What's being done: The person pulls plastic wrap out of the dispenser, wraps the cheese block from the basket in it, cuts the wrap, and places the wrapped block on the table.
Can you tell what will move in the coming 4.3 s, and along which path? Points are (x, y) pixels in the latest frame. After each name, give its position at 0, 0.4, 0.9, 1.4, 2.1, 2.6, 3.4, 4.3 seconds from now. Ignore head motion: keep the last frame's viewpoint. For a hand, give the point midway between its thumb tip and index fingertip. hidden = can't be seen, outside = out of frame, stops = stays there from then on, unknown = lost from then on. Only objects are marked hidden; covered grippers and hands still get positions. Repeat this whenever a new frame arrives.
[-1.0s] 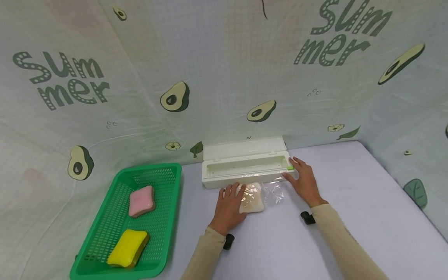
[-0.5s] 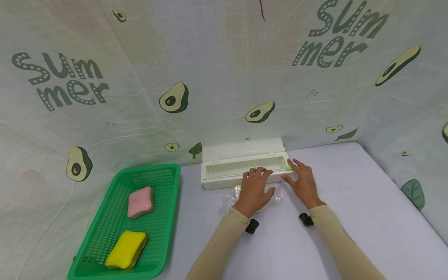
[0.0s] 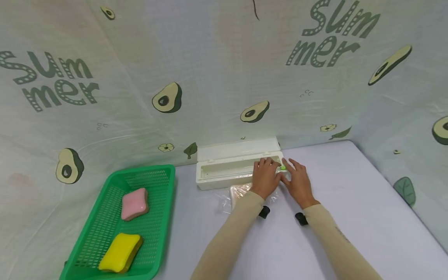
green slide cutter: (283, 167) (283, 168) (282, 168) (280, 168) (278, 169) (276, 169) (276, 169) (266, 170)
left hand: (284, 170) (284, 168) (282, 169) (280, 169) (277, 169) (276, 170) (282, 170) (267, 171)

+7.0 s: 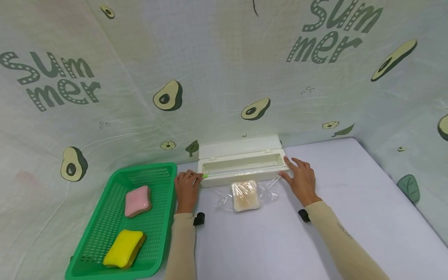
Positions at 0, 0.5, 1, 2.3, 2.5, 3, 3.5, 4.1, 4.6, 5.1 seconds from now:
white cheese block: (246, 195) (246, 195) (246, 195) (245, 201) (245, 201) (245, 201) (246, 201) (247, 205) stops
clear plastic wrap sheet: (246, 194) (246, 194) (246, 194) (242, 199) (242, 200) (240, 200) (243, 203) (244, 208) (245, 212) (244, 208)
left hand: (202, 177) (199, 178) (215, 178) (209, 196) (211, 199) (227, 193) (245, 206) (243, 208) (247, 225) (247, 223)

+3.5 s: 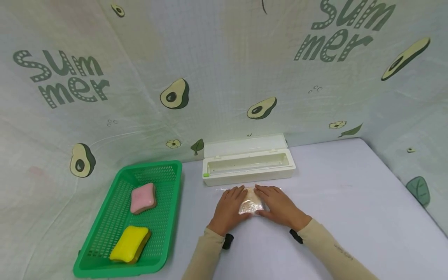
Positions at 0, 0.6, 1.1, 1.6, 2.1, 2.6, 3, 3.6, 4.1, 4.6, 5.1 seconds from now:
white cheese block: (251, 201) (252, 204) (252, 204) (252, 204) (252, 205) (252, 204) (252, 204) (251, 203) (252, 208) (253, 211) (255, 213)
clear plastic wrap sheet: (251, 201) (253, 206) (255, 211) (253, 204) (252, 203) (252, 203) (252, 202) (250, 201) (252, 204) (253, 206) (254, 208)
left hand: (250, 205) (248, 208) (252, 225) (251, 223) (253, 218) (255, 215) (251, 210) (252, 213) (251, 223) (253, 219) (244, 197)
right hand: (258, 204) (266, 210) (268, 225) (266, 219) (264, 215) (262, 216) (260, 208) (257, 216) (259, 220) (258, 218) (261, 190)

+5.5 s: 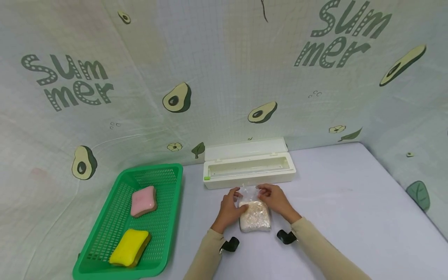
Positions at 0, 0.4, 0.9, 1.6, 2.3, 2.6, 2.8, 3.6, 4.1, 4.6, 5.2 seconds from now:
white cheese block: (255, 216) (254, 217) (255, 219) (255, 220) (255, 219) (255, 218) (255, 217) (262, 220) (266, 220) (277, 216) (293, 208)
clear plastic wrap sheet: (254, 212) (254, 216) (255, 219) (255, 220) (255, 219) (255, 218) (255, 217) (262, 220) (266, 220) (277, 216) (293, 208)
left hand: (245, 200) (248, 208) (254, 224) (257, 227) (256, 230) (255, 224) (251, 219) (248, 220) (255, 223) (267, 221) (285, 214)
right hand: (259, 195) (261, 206) (266, 217) (266, 225) (265, 223) (265, 219) (264, 212) (268, 216) (274, 223) (286, 218) (304, 212)

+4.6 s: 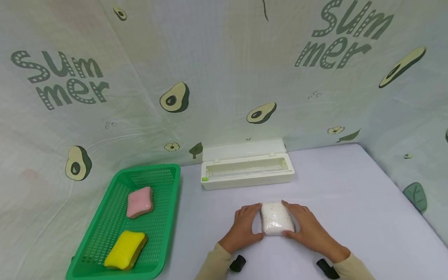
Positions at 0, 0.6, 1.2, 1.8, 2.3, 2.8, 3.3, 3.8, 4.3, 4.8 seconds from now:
white cheese block: (277, 219) (293, 210) (313, 201) (321, 193) (319, 189) (317, 188) (323, 188) stops
clear plastic wrap sheet: (277, 219) (293, 210) (313, 201) (321, 193) (319, 189) (317, 188) (323, 188) stops
left hand: (265, 223) (283, 215) (304, 207) (313, 197) (313, 191) (303, 196) (286, 196) (245, 184) (224, 176) (225, 179)
right hand: (285, 220) (302, 213) (324, 205) (335, 195) (333, 191) (333, 189) (314, 186) (292, 182) (277, 172) (276, 174)

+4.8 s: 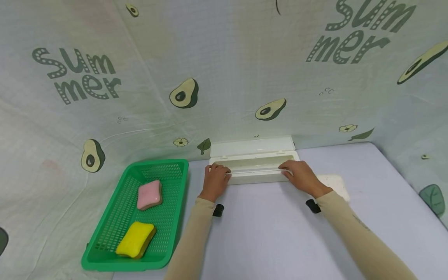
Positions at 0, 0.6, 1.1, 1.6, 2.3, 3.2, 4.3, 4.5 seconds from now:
left hand: (232, 175) (229, 172) (225, 170) (225, 169) (223, 170) (220, 164) (216, 162) (215, 161)
right hand: (284, 172) (287, 168) (288, 167) (292, 166) (296, 167) (300, 162) (306, 159) (307, 158)

